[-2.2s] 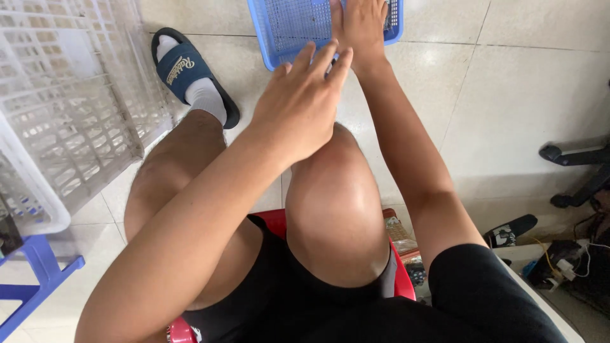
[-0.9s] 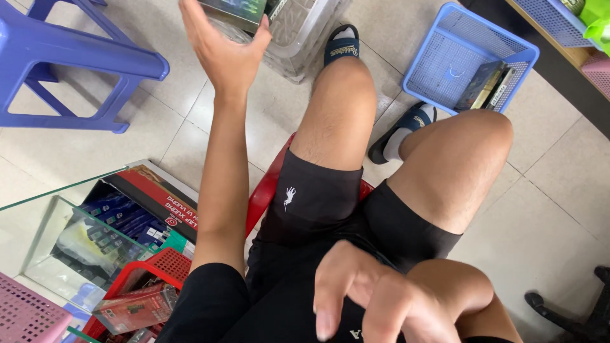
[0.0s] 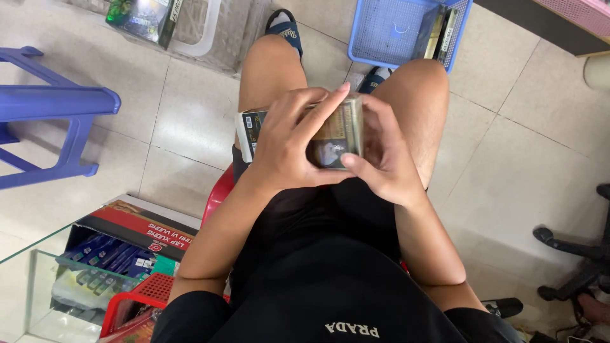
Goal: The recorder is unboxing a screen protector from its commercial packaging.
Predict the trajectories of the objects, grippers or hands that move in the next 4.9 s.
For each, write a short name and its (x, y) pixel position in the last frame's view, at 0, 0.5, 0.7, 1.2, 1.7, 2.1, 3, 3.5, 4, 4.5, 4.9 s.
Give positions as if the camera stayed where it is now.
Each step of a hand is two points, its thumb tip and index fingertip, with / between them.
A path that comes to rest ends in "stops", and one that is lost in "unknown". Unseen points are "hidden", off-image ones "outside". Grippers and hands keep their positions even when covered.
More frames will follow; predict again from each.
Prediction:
holographic screen protector box: (310, 131) (320, 130) (321, 152) (344, 139) (309, 143) (284, 150) (294, 156) (289, 167) (306, 172) (321, 188) (321, 191)
stack of white sleeved protectors: hidden hidden hidden hidden hidden hidden (401, 173) (417, 196) (408, 245) (403, 234) (402, 231)
left hand: (355, 168)/(346, 92) (253, 136)/(251, 110) (312, 203)/(266, 98) (337, 169)/(393, 114) (343, 146)/(347, 113) (347, 165)/(344, 119) (278, 177)/(311, 118) (275, 198)/(285, 123) (274, 209)/(307, 123) (296, 225)/(343, 159) (287, 219)/(333, 162)
right hand: (349, 160)/(355, 101) (357, 120)/(367, 89) (361, 125)/(343, 109) (417, 124)/(365, 109) (434, 135)/(350, 109) (399, 153)/(354, 122) (410, 174)/(408, 153) (460, 196)/(450, 174) (433, 243)/(431, 224) (389, 239)/(389, 224) (402, 227)/(399, 218)

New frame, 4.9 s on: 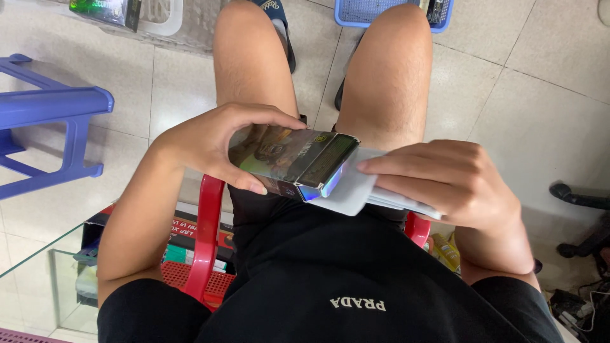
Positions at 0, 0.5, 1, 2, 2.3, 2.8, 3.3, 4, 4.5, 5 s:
holographic screen protector box: (291, 160) (267, 150) (329, 94) (315, 113) stops
stack of white sleeved protectors: (374, 189) (418, 181) (344, 171) (337, 197) stops
black glass screen protector: hidden hidden hidden (518, 144) (346, 157) (312, 109) (311, 116) (470, 127) (452, 126) (427, 118)
white paper sleeve: hidden hidden hidden (318, 163) (313, 147) (273, 107) (280, 118) (324, 149) (335, 159) (341, 159)
left hand: (259, 193)/(302, 130) (224, 183)/(273, 128) (337, 138)/(337, 60) (328, 191)/(363, 177) (304, 167)/(370, 147) (265, 117)/(328, 117) (268, 124)/(327, 112) (322, 146)/(327, 135) (330, 153)/(329, 132) (335, 156)/(335, 142)
right hand: (381, 188)/(376, 178) (471, 192)/(470, 181) (366, 181)/(391, 154) outside/(603, 101) (355, 116)/(362, 83) (304, 231)/(277, 188) (341, 185)/(290, 127) (564, 100)/(537, 92) (533, 125)/(526, 107) (478, 89)/(490, 81)

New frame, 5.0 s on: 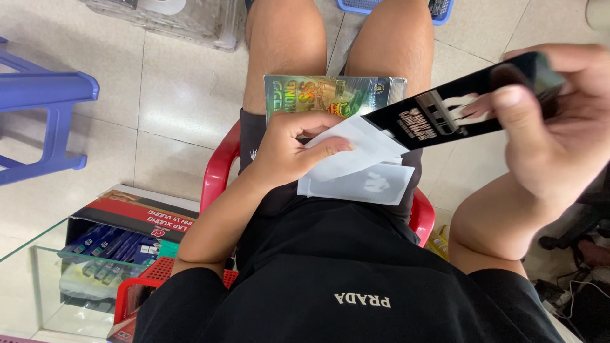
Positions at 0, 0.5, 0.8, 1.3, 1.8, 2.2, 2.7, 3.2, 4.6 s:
black glass screen protector: (448, 109) (449, 176) (424, 195) (454, 188) (471, 193) (482, 186) (491, 184) (393, 259) (501, 170)
white paper sleeve: (353, 150) (349, 143) (347, 155) (365, 155) (359, 148) (371, 145) (367, 147) (355, 110) (370, 183)
left hand: (347, 146)/(346, 131) (349, 146)/(340, 124) (350, 158)/(342, 137) (349, 168)/(346, 148) (337, 168)/(320, 145) (338, 169)/(327, 147) (350, 205)/(367, 126) (365, 129)/(361, 111) (364, 183)/(363, 166)
right hand: (505, 80)/(516, 73) (418, 151)/(414, 147) (378, 191)/(371, 157) (412, 167)/(425, 159) (419, 164)/(421, 146) (439, 141)/(448, 137) (422, 150)/(432, 135) (440, 250)/(397, 218) outside

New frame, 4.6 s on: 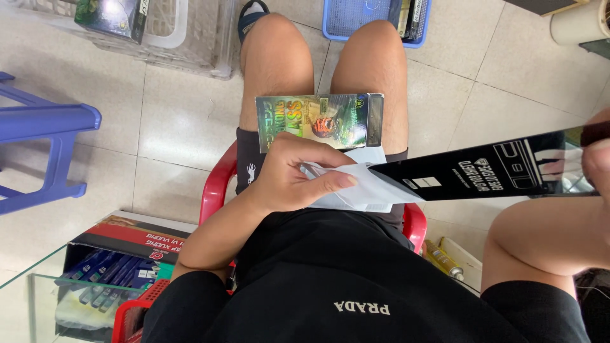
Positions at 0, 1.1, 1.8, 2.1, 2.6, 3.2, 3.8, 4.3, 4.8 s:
holographic screen protector box: (319, 121) (319, 121) (319, 121) (319, 116) (372, 121) (373, 135) (392, 130) (395, 132) (349, 110)
black glass screen protector: (481, 171) (367, 122) hidden hidden hidden hidden hidden hidden hidden
white paper sleeve: (357, 186) (369, 132) (350, 127) (443, 115) (497, 171) (498, 164) (461, 134) (436, 136) hidden
left hand: (352, 186)/(350, 171) (364, 128)/(358, 116) (357, 130)/(349, 107) (376, 151)/(379, 98) (356, 158)/(390, 90) (357, 161)/(365, 117) (370, 161)/(364, 138) (376, 157)/(362, 128) (385, 131)/(392, 83)
right hand: (580, 145)/(579, 135) (402, 181)/(401, 117) (385, 155)/(376, 123) (499, 111)/(515, 77) (554, 148)/(561, 141) (576, 168)/(598, 169) (550, 138)/(571, 129) (472, 138)/(483, 125) (376, 182)/(401, 148)

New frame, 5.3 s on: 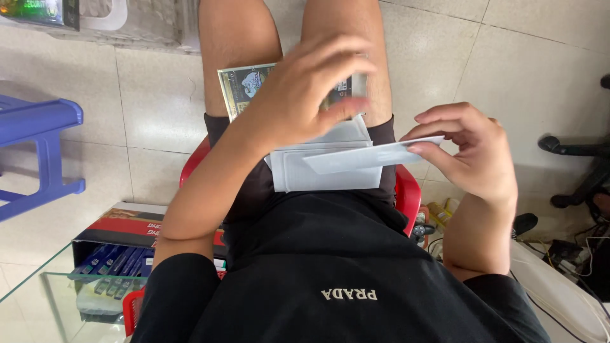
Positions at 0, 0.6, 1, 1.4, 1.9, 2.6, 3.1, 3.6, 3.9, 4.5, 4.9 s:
white paper sleeve: (372, 156) (329, 162) (320, 162) (322, 162) (329, 161) (303, 127) (226, 79) (228, 82) (243, 80) (300, 141) (326, 123)
black glass screen protector: hidden hidden hidden hidden hidden (334, 150) (271, 108) (266, 105) (281, 119) (330, 152) (371, 118)
left hand: (369, 104)/(365, 65) (327, 204)/(358, 150) (313, 212)/(349, 156) (319, 207)/(348, 157) (328, 206)/(352, 167) (291, 159)/(346, 131) (227, 113)/(304, 93) (232, 109)/(278, 105) (250, 115)/(292, 115) (287, 164)/(332, 145) (303, 156)/(317, 136)
right hand: (411, 143)/(420, 115) (338, 161)/(352, 130) (334, 153)/(354, 128) (357, 144)/(365, 143) (357, 154)/(359, 138) (393, 90)/(395, 93) (291, 232)/(258, 199) (291, 232)/(244, 182) (314, 202)/(253, 152) (344, 125)/(339, 94) (401, 85)/(407, 68)

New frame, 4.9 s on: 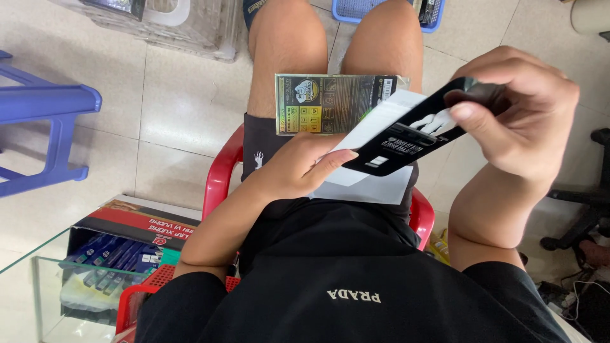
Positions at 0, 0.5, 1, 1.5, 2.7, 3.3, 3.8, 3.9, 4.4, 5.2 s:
white paper sleeve: (374, 129) (387, 139) (388, 164) (380, 153) (369, 150) (347, 155) (312, 130) (306, 127) (297, 117) (362, 71)
black glass screen protector: (419, 129) (445, 136) (441, 167) (520, 142) (493, 115) (475, 91) (338, 54) (341, 47) (275, 80) hidden
left hand: (348, 156)/(361, 140) (358, 178)/(348, 168) (377, 212)/(393, 157) (365, 147)/(371, 137) (365, 149)/(366, 138) (346, 141)/(342, 142) (306, 115)/(306, 97) (305, 110)/(300, 98) (293, 110)/(290, 95) (312, 105)/(305, 91)
right hand: (454, 102)/(461, 87) (468, 115)/(484, 89) (465, 150)/(468, 122) outside/(592, 152) (598, 128)/(558, 121) (508, 81)/(512, 78) (341, 84)/(367, 17) (332, 93)/(355, 22) (318, 113)/(311, 79) (431, 44)/(445, 21)

